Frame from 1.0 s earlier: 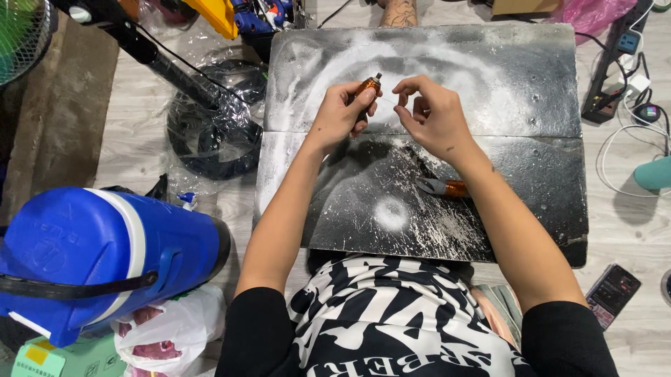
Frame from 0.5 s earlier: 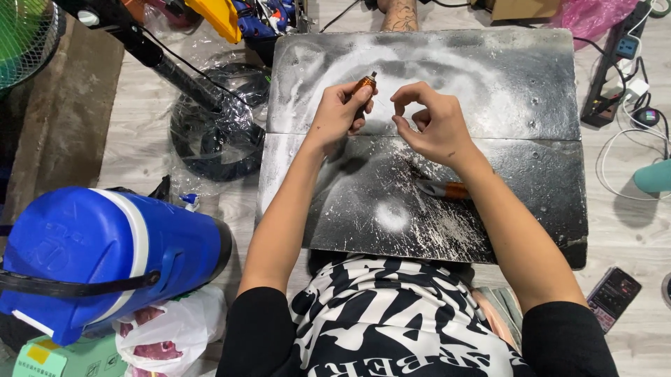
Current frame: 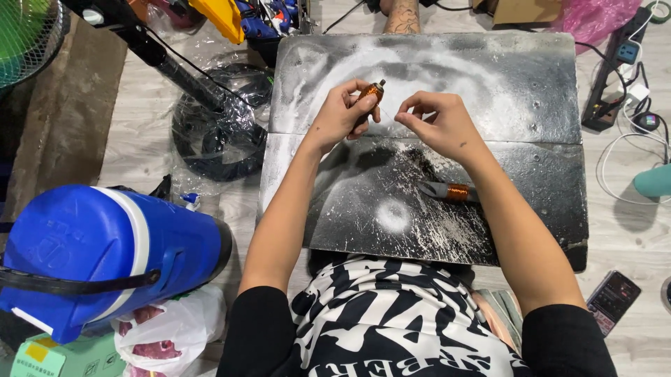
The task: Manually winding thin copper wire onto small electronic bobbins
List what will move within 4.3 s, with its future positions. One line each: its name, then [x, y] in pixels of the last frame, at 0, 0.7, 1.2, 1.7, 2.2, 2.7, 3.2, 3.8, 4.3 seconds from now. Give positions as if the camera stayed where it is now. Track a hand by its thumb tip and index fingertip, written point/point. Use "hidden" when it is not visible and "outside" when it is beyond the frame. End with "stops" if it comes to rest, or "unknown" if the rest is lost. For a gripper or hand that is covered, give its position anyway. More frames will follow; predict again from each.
copper-wound bobbin: [373, 92] [389, 138] [383, 109] [385, 145] [380, 109] [384, 149] [375, 104] [386, 150] [381, 117]
left hand: [375, 95]/[376, 96] [390, 148]/[389, 139] [382, 125]/[376, 109] [379, 159]/[383, 142] [378, 123]/[373, 110] [379, 161]/[382, 150] [377, 115]/[370, 109] [387, 155]/[381, 153] [384, 128]/[384, 124]
right hand: [401, 114]/[401, 111] [405, 126]/[404, 125] [397, 128]/[399, 128] [399, 128]/[398, 126] [398, 128]/[397, 128] [402, 123]/[399, 123] [399, 126]/[396, 126] [403, 132]/[401, 131] [395, 127]/[399, 124]

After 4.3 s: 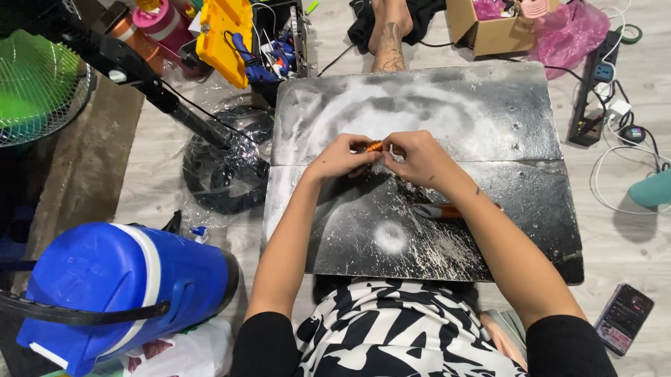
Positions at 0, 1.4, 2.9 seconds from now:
copper-wound bobbin: [373, 148] [330, 111] [366, 148]
left hand: [376, 157]/[376, 154] [338, 110]/[343, 116] [378, 160]/[373, 165]
right hand: [385, 156]/[388, 153] [391, 143]/[389, 145] [382, 157]/[380, 154]

